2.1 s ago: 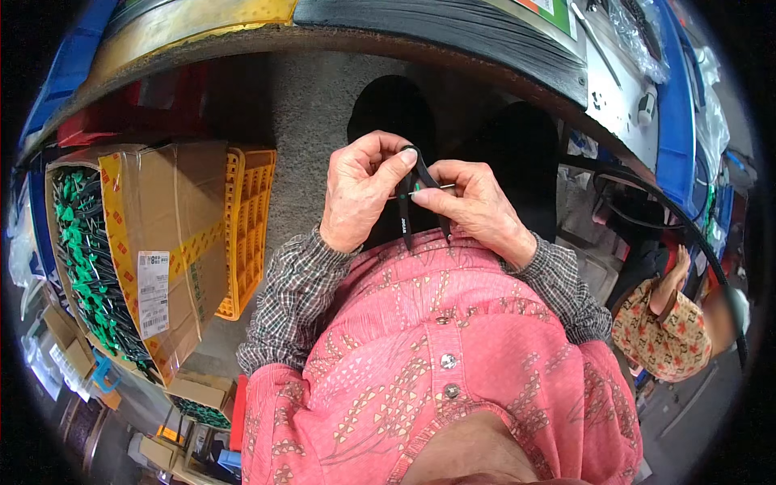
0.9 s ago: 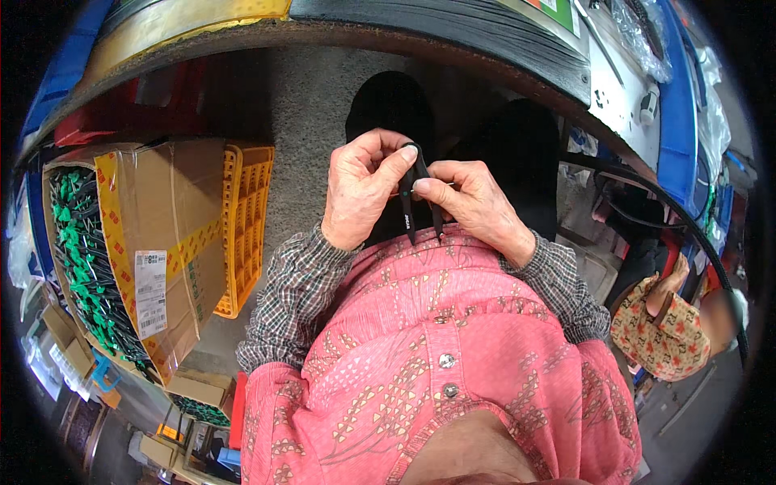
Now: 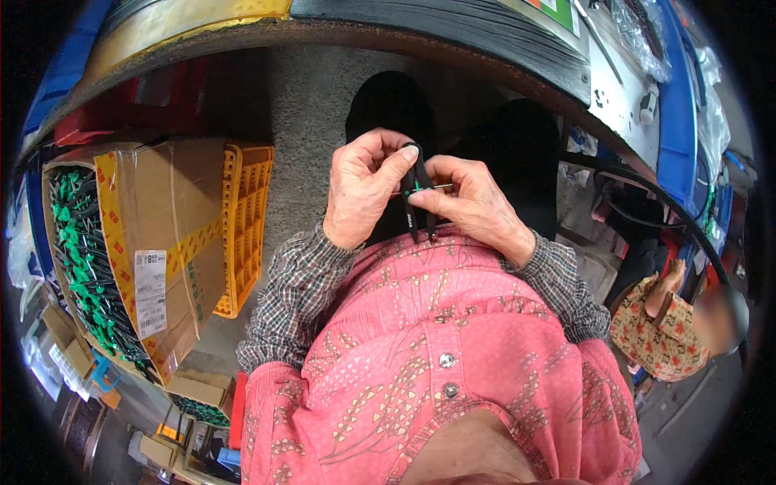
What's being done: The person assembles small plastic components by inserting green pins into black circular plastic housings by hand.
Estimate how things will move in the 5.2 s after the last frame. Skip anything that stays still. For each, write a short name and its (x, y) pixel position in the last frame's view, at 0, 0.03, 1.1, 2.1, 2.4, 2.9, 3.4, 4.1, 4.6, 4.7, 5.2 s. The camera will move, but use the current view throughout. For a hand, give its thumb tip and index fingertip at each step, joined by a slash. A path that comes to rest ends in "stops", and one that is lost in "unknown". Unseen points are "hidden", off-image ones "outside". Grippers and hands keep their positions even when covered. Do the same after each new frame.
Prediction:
black plastic compass leg: (407, 194) (408, 194) (404, 188) (413, 173) (413, 173) (409, 174) (409, 172) (408, 175) (410, 176) (407, 178) (405, 183)
black plastic compass leg: (426, 186) (427, 189) (421, 185) (431, 171) (431, 171) (428, 171) (428, 170) (426, 172) (427, 173) (426, 173) (425, 180)
threaded metal pin with green thumbwheel: (417, 188) (417, 189) (413, 183) (422, 169) (422, 169) (418, 169) (419, 169) (416, 173) (418, 173) (415, 173) (414, 180)
left hand: (409, 151)/(412, 154) (410, 152)/(412, 153) (404, 145)/(407, 147) (419, 198)/(416, 185) (418, 196)/(418, 184) (417, 200)/(414, 186) (419, 193)/(406, 151) (418, 192)/(410, 165) (417, 192)/(409, 162) (415, 190)/(405, 156) (415, 198)/(399, 126)
right hand: (415, 199)/(421, 190) (414, 198)/(420, 189) (417, 205)/(417, 194) (427, 184)/(424, 180) (429, 179)/(425, 180) (426, 185)/(422, 179) (428, 183)/(421, 180) (428, 187)/(423, 188) (426, 188)/(423, 188) (426, 187)/(422, 187) (424, 194)/(420, 195)

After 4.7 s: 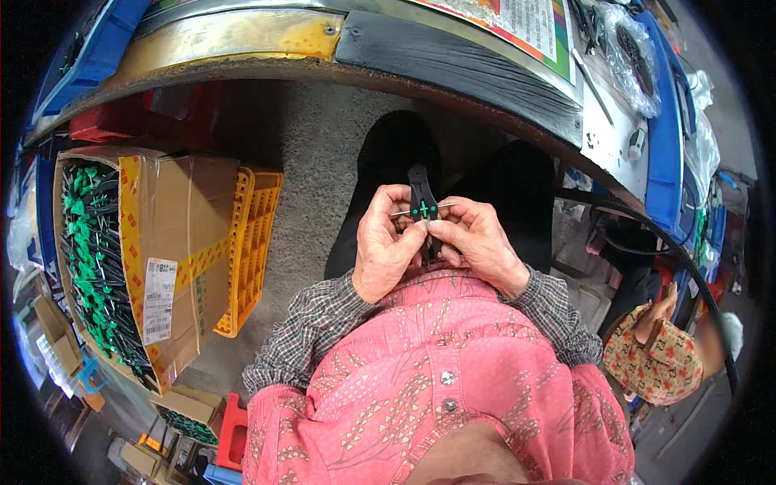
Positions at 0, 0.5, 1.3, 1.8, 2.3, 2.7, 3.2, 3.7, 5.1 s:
black plastic compass leg: (416, 213) (414, 218) (416, 224) (414, 221) (413, 221) (412, 224) (409, 227) (403, 228) (391, 234)
black plastic compass leg: (433, 210) (432, 216) (435, 222) (433, 220) (434, 220) (433, 223) (434, 225) (435, 227) (436, 232)
threaded metal pin with green thumbwheel: (423, 210) (422, 216) (426, 221) (423, 219) (423, 219) (422, 221) (421, 224) (419, 226) (413, 231)
left hand: (423, 225)/(414, 193) (422, 232)/(411, 166) (424, 236)/(419, 169) (421, 234)/(412, 169) (428, 240)/(413, 165) (425, 242)/(416, 167) (415, 247)/(416, 173) (410, 252)/(417, 175) (387, 258)/(411, 183)
right hand: (432, 222)/(429, 223) (431, 229)/(427, 229) (431, 237)/(425, 233) (427, 246)/(426, 237) (429, 245)/(424, 236) (428, 250)/(421, 241) (429, 254)/(424, 246) (432, 255)/(426, 247) (435, 263)/(436, 259)

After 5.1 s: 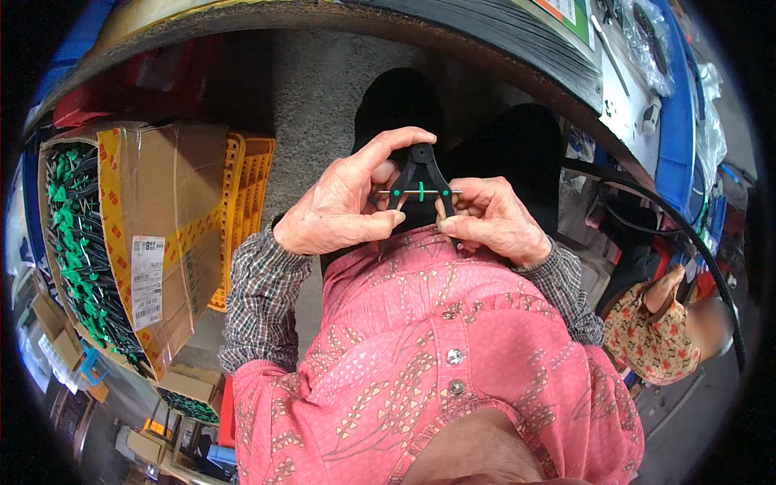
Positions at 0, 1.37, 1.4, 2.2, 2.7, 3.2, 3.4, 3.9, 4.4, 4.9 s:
black plastic compass leg: (396, 194) (396, 176) (396, 177) (419, 177) (430, 173) (436, 172) (433, 170) (433, 166) stops
black plastic compass leg: (445, 193) (445, 175) (445, 174) (461, 164) (473, 171) (478, 166) (479, 169) (478, 167) stops
threaded metal pin with green thumbwheel: (421, 192) (421, 174) (421, 173) (440, 170) (451, 174) (455, 174) (456, 172) (456, 168) stops
left hand: (392, 221)/(418, 139) (407, 187)/(409, 145) (408, 184)/(410, 147) (426, 188)/(424, 170) (431, 184)/(426, 171) (435, 180)/(433, 171) (434, 179)/(432, 169) (434, 176)/(431, 166) stops
right hand: (444, 227)/(445, 223) (442, 202)/(445, 203) (442, 201)/(445, 202) (441, 183)/(437, 161) (446, 180)/(445, 167) (454, 173)/(452, 177) (451, 176)/(455, 175) (450, 169)/(454, 166) (446, 177)/(447, 169) (447, 174)/(445, 162)

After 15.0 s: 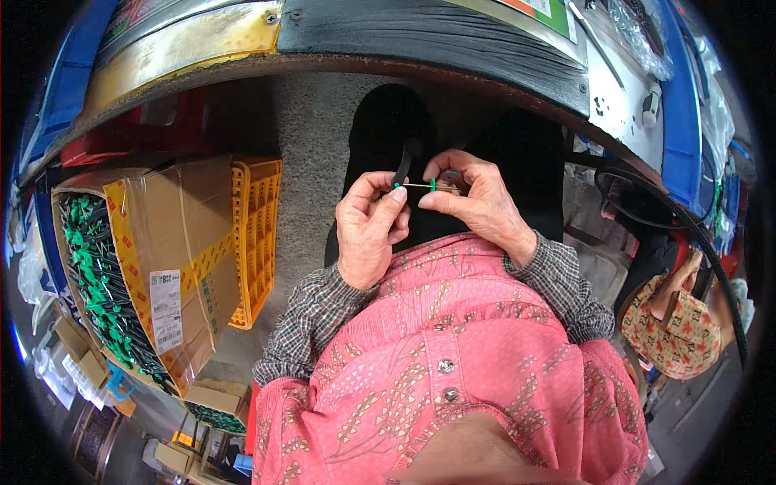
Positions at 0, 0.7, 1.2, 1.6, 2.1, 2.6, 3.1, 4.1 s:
black plastic compass leg: (400, 181) (400, 181) (395, 183) (383, 170) (394, 179) (398, 176) (403, 170) (395, 179)
black plastic compass leg: (458, 183) (461, 181) (452, 190) (479, 185) (583, 42) (615, 42) (611, 63) (528, 198)
threaded metal pin with green thumbwheel: (433, 186) (427, 186) (427, 199) (445, 183) (563, 21) (550, 16) stops
slim flat metal tool: (600, 47) (600, 47) (600, 47) (600, 47) (592, 33) (583, 18) (594, 31) (485, 161)
right hand: (428, 185)/(430, 187) (430, 184)/(430, 192) (425, 217)/(424, 192) (450, 190)/(452, 183) (560, 33)/(581, 26) (594, 32)/(607, 27) (603, 57)/(611, 55) (459, 168)/(469, 150)

